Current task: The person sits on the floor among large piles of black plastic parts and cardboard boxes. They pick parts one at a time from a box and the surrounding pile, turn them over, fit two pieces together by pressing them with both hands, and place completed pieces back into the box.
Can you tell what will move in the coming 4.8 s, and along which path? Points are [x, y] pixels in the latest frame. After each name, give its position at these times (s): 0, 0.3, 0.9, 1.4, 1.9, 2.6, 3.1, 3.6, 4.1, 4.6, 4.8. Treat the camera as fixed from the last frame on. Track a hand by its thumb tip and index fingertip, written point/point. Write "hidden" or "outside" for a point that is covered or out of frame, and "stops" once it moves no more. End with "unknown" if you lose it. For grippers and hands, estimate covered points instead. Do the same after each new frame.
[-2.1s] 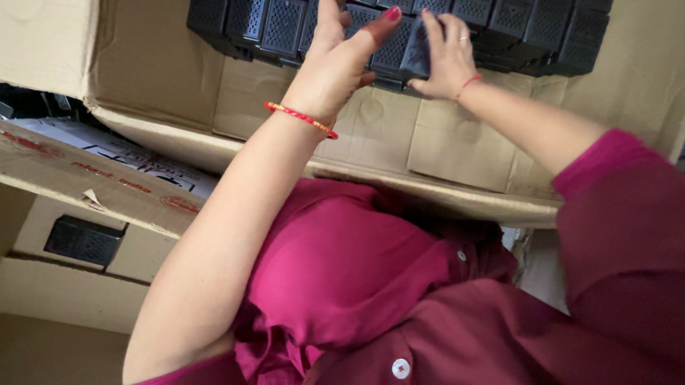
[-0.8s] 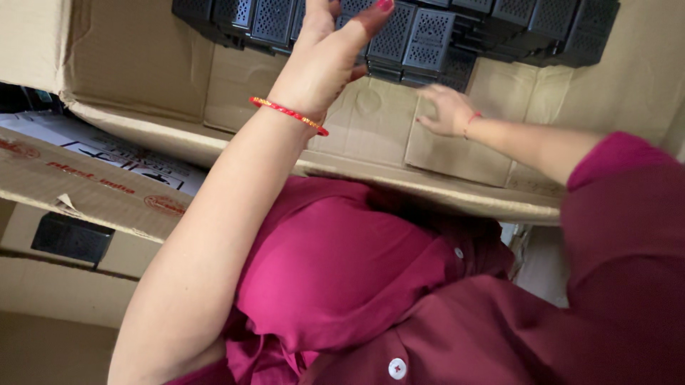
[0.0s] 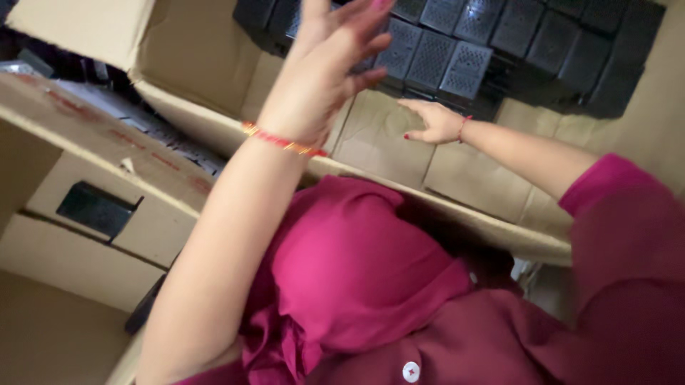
black perforated plastic case: hidden hidden outside [117, 315] [124, 311] [92, 288] [61, 265] outside outside outside outside
black perforated plastic case: [96, 210] [96, 210] [96, 210] [96, 210] [96, 210] [96, 210] [96, 210] [96, 210] [128, 176] hidden hidden
left hand: [368, 17]/outside [137, 140]/[163, 90] [107, 255]/[82, 240] [185, 269]/[170, 249] [171, 275]/[159, 261] [204, 251]/[197, 232] [138, 238]/[85, 200] [28, 221]/outside [157, 176]/[77, 163] [46, 95]/[70, 80] outside
right hand: [403, 132]/[395, 93] [372, 109]/[365, 78] [58, 381]/outside [161, 257]/[104, 236] [166, 259]/[123, 233] [168, 294]/[125, 276] [141, 285]/[23, 229] [7, 224]/outside outside outside outside

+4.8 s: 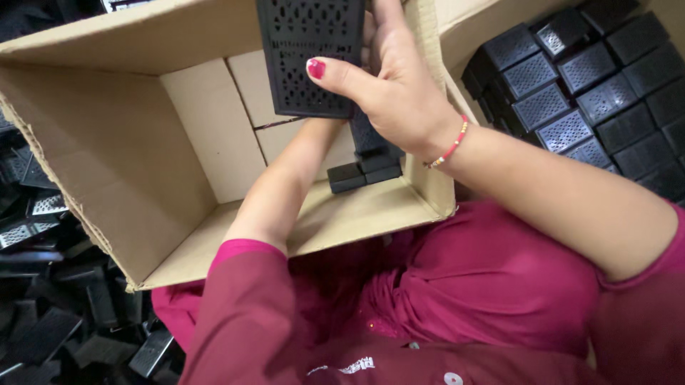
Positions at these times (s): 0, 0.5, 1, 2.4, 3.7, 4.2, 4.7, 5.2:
black perforated plastic case: [314, 51] [311, 54] [299, 50] [633, 284] [601, 252] [601, 252] hidden hidden
black perforated plastic case: hidden hidden [310, 113] [598, 303] [556, 265] hidden hidden hidden
black perforated plastic case: [368, 134] [368, 134] [368, 134] hidden [309, 136] [312, 148] [422, 198] [480, 253]
left hand: [329, 35]/outside [317, 69]/outside [291, 56]/[303, 47] [338, 136]/[338, 117] [291, 129]/[288, 94] [282, 142]/[281, 109] [359, 148]/[352, 108] [373, 162]/[360, 124]
right hand: [320, 66]/outside [311, 54]/outside [306, 59]/outside [629, 280]/[618, 266] [534, 295]/[522, 277] [550, 279]/[543, 258] [545, 220]/[556, 170] [441, 147]/[427, 141]

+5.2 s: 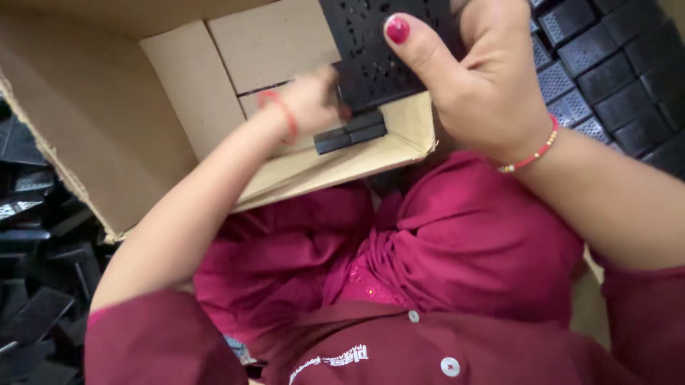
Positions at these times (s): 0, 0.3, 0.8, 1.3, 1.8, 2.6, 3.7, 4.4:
black perforated plastic case: [387, 45] [377, 37] [367, 36] [372, 45] [416, 21] [387, 50] [490, 287] [604, 246]
black perforated plastic case: [367, 130] [375, 129] [346, 80] [308, 27] outside outside [556, 291] outside
black perforated plastic case: [362, 118] [362, 118] [362, 118] [362, 118] [363, 128] outside [481, 113] [591, 151]
left hand: [349, 115]/[334, 79] [377, 132]/[413, 100] [362, 44]/[368, 27] outside [359, 125]/[363, 84] outside [453, 308]/[460, 128] [628, 255]/[618, 124]
right hand: [387, 35]/[377, 37] [392, 22]/[385, 16] [365, 27]/[363, 13] [369, 14]/outside outside/[382, 4] [383, 43]/outside [478, 297]/[585, 110] [629, 253]/[588, 206]

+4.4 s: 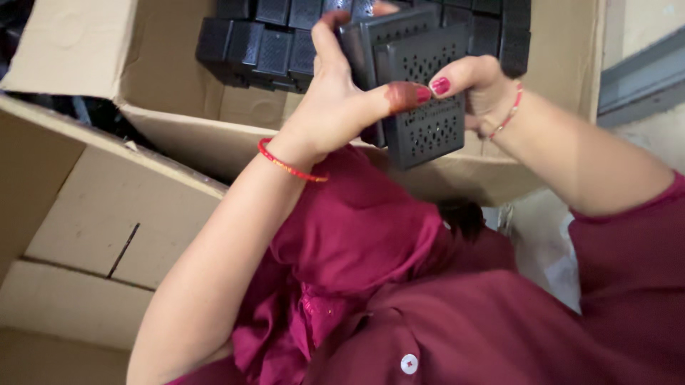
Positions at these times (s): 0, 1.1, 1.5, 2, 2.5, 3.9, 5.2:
black perforated plastic case: [423, 98] [414, 148] [421, 225] [427, 297] [429, 141] outside [428, 30]
black perforated plastic case: [391, 27] [410, 149] [417, 195] [407, 237] hidden hidden hidden
black perforated plastic case: [359, 48] [395, 107] [408, 127] [390, 180] hidden hidden hidden
left hand: [412, 98]/[344, 19] [415, 106]/[367, 20] [422, 258]/[429, 133] [412, 310]/[439, 273] [438, 147]/[369, 47] [455, 36]/outside outside
right hand: [443, 86]/[398, 81] [428, 138]/[381, 99] [423, 187]/[387, 148] [432, 187]/[381, 170] [456, 138]/[390, 42] [463, 64]/[450, 68] [458, 135]/[446, 134]

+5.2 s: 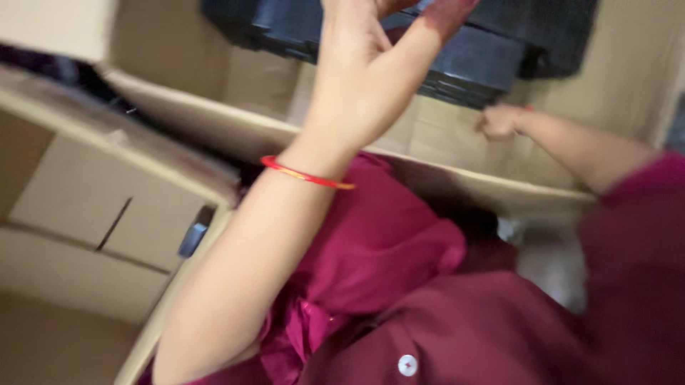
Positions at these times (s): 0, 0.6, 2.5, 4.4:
small open cardboard box: [96, 235] [96, 235] outside outside
black perforated plastic case: [195, 233] [195, 233] [135, 328] [510, 110]
left hand: outside [162, 205]/[138, 193] [155, 319]/[135, 321] outside
right hand: [478, 136]/[464, 132] [174, 201]/[123, 184] outside [504, 133]/[531, 128]

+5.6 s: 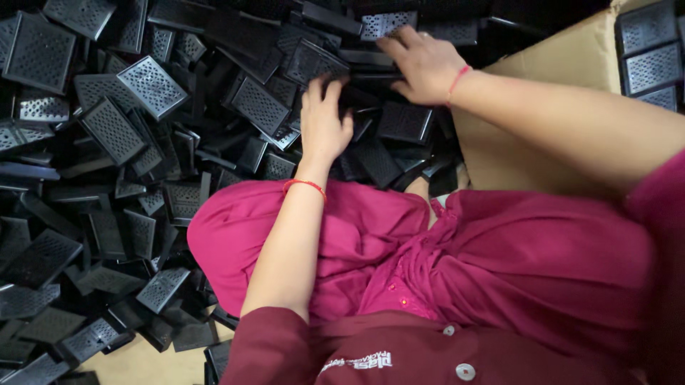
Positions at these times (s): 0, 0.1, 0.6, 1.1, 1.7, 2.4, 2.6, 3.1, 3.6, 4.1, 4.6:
black perforated case half: [318, 64] [318, 64] [317, 77] [364, 111] [351, 88] [334, 86] [350, 100] [357, 112] [360, 114] [354, 131] [358, 135]
black perforated case half: [369, 59] [369, 59] [365, 73] [401, 93] [372, 127] [366, 91] [368, 91] [372, 105] [373, 105] [361, 114] [366, 118]
left hand: [349, 113]/[345, 77] [348, 116]/[333, 74] [338, 97]/[318, 75] [339, 86]/[356, 67] [353, 89]/[365, 78] [341, 100]/[339, 47] [372, 121]/[355, 55] [383, 137]/[364, 70] [380, 138]/[361, 77] [334, 120]/[352, 74] [332, 121]/[369, 88]
right hand: [394, 89]/[379, 41] [382, 82]/[377, 28] [378, 91]/[374, 61] [385, 101]/[378, 88] [365, 149]/[355, 92] [376, 119]/[347, 66] [388, 127]/[361, 80] [389, 135]/[362, 95] [386, 137]/[357, 98] [396, 156]/[366, 106] [395, 160]/[373, 131]

